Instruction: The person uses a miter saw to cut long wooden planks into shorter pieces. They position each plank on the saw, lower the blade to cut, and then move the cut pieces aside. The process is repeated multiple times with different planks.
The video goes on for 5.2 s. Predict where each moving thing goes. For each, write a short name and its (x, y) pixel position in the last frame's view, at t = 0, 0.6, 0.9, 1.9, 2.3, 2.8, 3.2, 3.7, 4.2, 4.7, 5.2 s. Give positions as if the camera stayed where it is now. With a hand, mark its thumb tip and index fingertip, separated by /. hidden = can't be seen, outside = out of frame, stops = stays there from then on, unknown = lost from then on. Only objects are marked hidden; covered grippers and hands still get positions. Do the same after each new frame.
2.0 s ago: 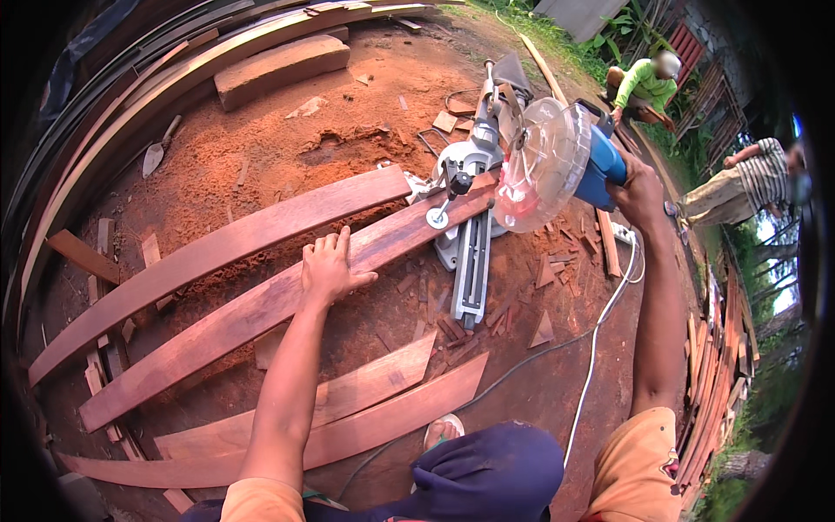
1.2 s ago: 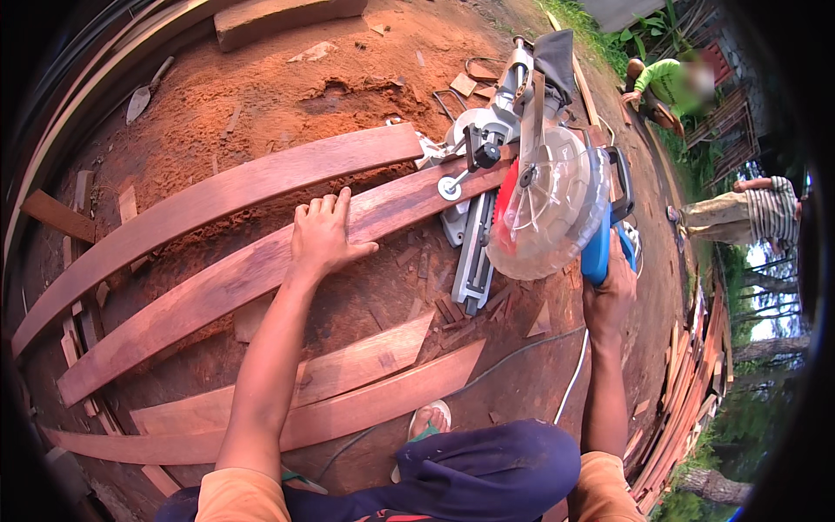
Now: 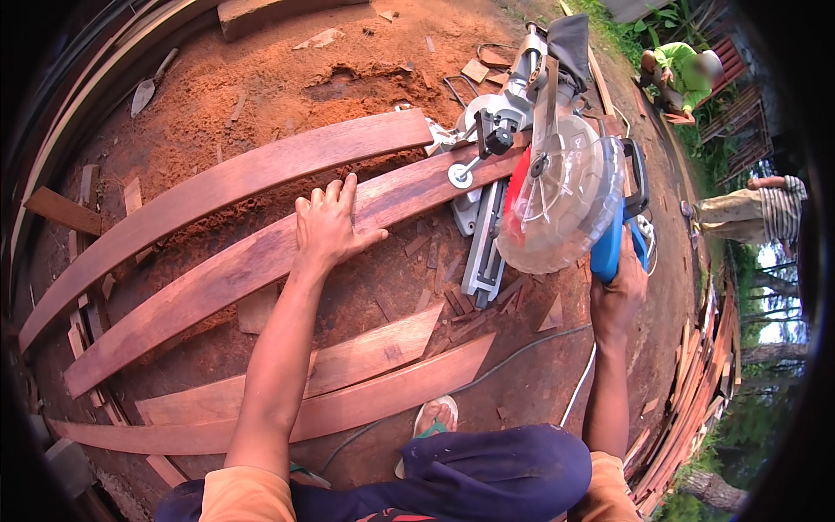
miter saw with blue handle: (558, 196) (564, 187) (624, 126) (632, 99) stops
long reddish plank with dark streak: (303, 239) (303, 235) (305, 240) (332, 237) (307, 240) (291, 242) (291, 243) (290, 242) (289, 249) (290, 254) (290, 259)
right hand: (603, 265)/(624, 228) (617, 252)/(639, 214) (727, 132)/(740, 110) (500, 199)/(495, 189) (531, 180)/(532, 157) (496, 136)/(509, 142) (499, 146)/(499, 135) (487, 127)/(512, 141) (494, 132)/(522, 139) (507, 152)/(517, 135) (518, 158)/(515, 137)

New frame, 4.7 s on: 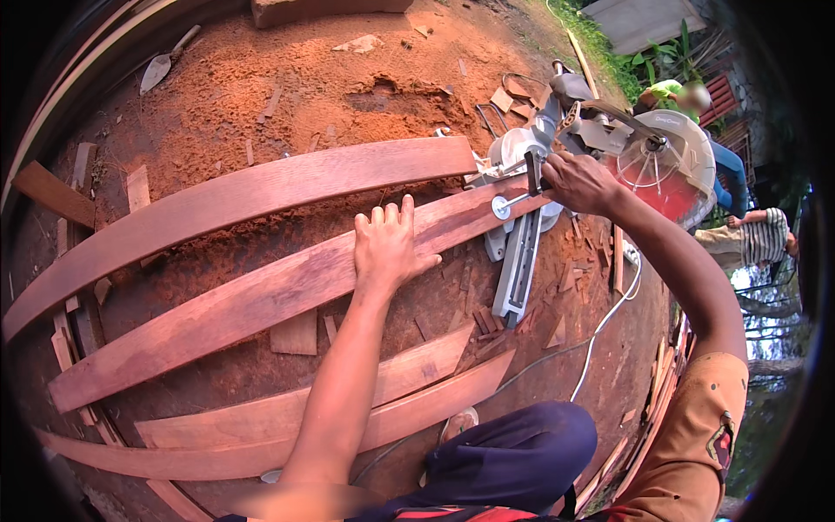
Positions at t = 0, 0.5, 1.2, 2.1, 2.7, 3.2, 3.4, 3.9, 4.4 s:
long reddish plank with dark streak: (326, 270) (325, 275) (325, 278) (340, 272) (341, 278) (343, 262) (353, 247) (388, 223) (365, 229)
left hand: (433, 259)/(404, 197) (437, 262)/(407, 199) (437, 261)/(407, 199) (435, 266)/(406, 203) (437, 268)/(407, 204) (433, 259)/(400, 197) (418, 241)/(387, 196) (392, 219)/(370, 196) (324, 299)/(305, 215)
right hand: (545, 191)/(553, 176) (555, 198)/(555, 180) (552, 200)/(556, 183) (558, 203)/(561, 181) (546, 180)/(565, 200) (529, 232)/(539, 204) (677, 486)/(672, 494) unknown

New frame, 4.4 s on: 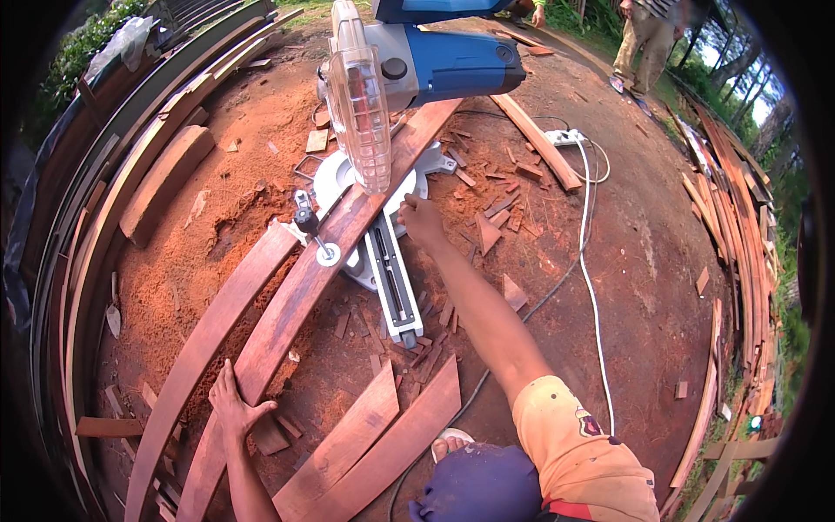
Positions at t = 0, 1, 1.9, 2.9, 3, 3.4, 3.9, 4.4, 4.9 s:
miter saw with blue handle: (378, 85) (375, 82) (426, 238) (425, 238) (420, 238) (411, 220) (407, 212) (404, 203) (394, 192)
long reddish plank with dark streak: (271, 339) (248, 382) (254, 393) stops
left hand: (276, 404)/(226, 360) (275, 385)/(229, 355) (288, 393)/(239, 355) stops
right hand: (398, 205)/(396, 199) outside (500, 306)/(497, 264) (498, 288)/(507, 275) (499, 286)/(507, 274) (490, 256)/(493, 243) (486, 248)/(487, 235) (477, 235)/(483, 222) (467, 219)/(470, 202)

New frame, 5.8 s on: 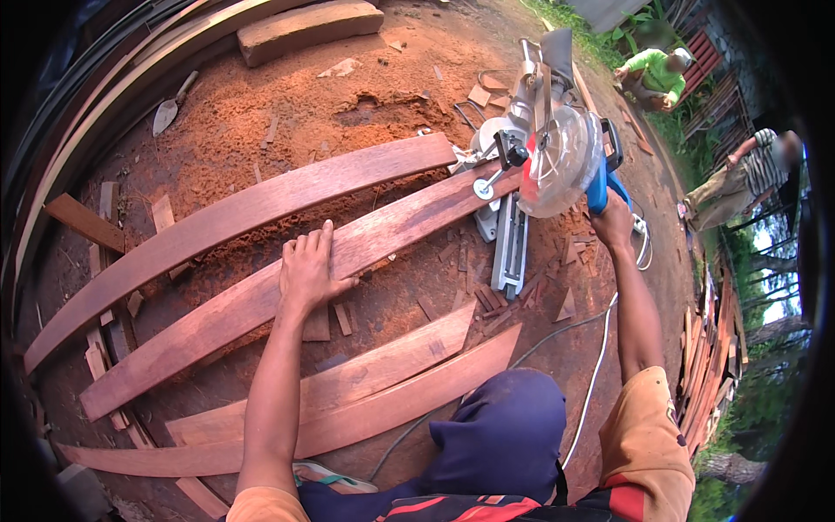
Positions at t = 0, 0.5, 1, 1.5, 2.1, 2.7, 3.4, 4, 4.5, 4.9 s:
miter saw with blue handle: (561, 159) (565, 136) (597, 85) stops
long reddish plank with dark streak: (303, 269) (303, 270) (327, 252) (338, 242) (334, 238) (309, 257) (316, 249) (312, 256) (322, 256) (323, 262)
short reddish plank with angled end: hidden hidden (572, 152) (564, 153) (576, 211) (586, 273) (576, 272) stops
left hand: (353, 285)/(326, 222) (348, 286)/(325, 221) (334, 288)/(311, 222) (323, 292)/(301, 226) (321, 288)/(301, 224) (312, 289)/(295, 230) (305, 282)/(298, 226) (311, 286)/(305, 226) (312, 286)/(308, 227) (322, 294)/(310, 232)
right hand: (592, 203)/(600, 197) (608, 166)/(619, 147) (576, 210)/(569, 207) (523, 164)/(519, 173) (548, 264)/(541, 262) (554, 325)/(556, 320) (479, 148)/(487, 146) (487, 155)/(501, 149) (492, 152)/(510, 161) (512, 172)/(504, 156)

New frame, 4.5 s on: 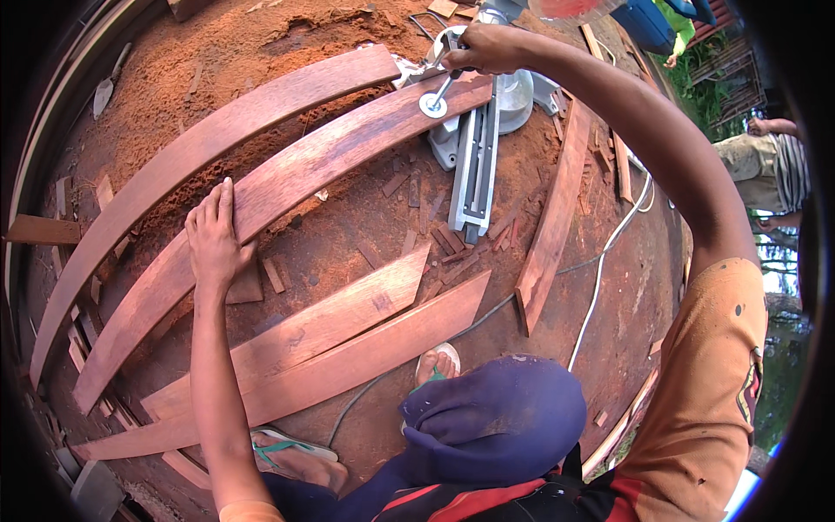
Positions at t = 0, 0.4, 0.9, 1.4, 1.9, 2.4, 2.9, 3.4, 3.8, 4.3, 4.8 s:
long reddish plank with dark streak: (248, 206) (249, 212) (191, 251) (195, 250) (256, 198) (246, 210) (190, 249) (191, 250) (236, 217) (311, 154) (290, 169)
saw hold-down clamp with black knob: (451, 65) (456, 66) (452, 66) (448, 66) (454, 66) (460, 62) (471, 55) (464, 59) (455, 70) (441, 75) (443, 70)
left hand: (244, 240)/(226, 177) (255, 247)/(229, 182) (302, 223)/(247, 171) (301, 216)/(248, 166) (268, 230)/(227, 177) (284, 240)/(235, 174) (303, 219)/(255, 160) (295, 226)/(250, 160) (275, 239)/(230, 175) (245, 249)/(227, 172) (245, 253)/(225, 176)
right hand: (443, 60)/(471, 72) (471, 82)/(461, 64) unknown

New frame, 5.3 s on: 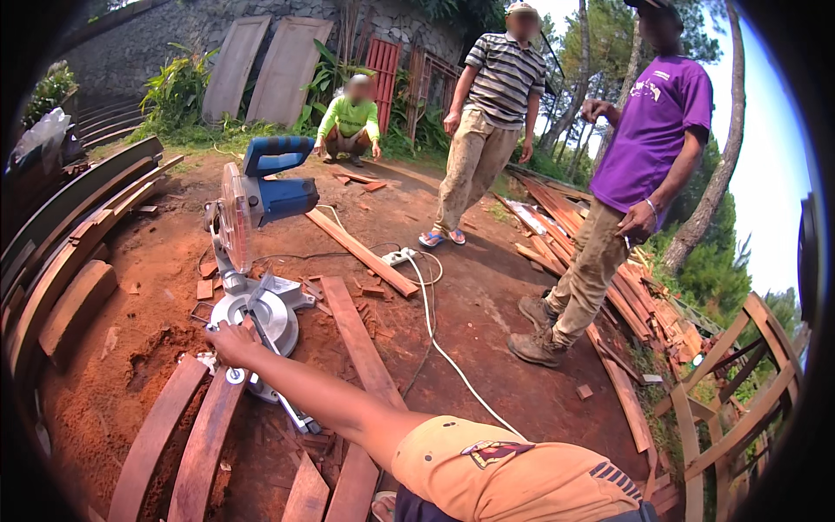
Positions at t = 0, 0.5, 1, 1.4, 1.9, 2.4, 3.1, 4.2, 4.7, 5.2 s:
long reddish plank with dark streak: (198, 470) (198, 471) (188, 505) outside outside outside outside outside stops
short reddish plank with angled end: (359, 339) (359, 339) (359, 339) (359, 339) (359, 339) (359, 339) (365, 355) (318, 406) (264, 483) (259, 469)
left hand: outside/(160, 519) outside outside outside outside outside outside (343, 492)/(273, 443) outside/(246, 486) outside/(241, 486)
right hand: (218, 356)/(215, 347) (204, 348)/(217, 339) (215, 370)/(202, 366) (259, 489)/(213, 466) (242, 461)/(209, 448) outside (373, 377)/(388, 374) (324, 451)/(318, 434) (267, 390)/(273, 391) (203, 358)/(223, 337)

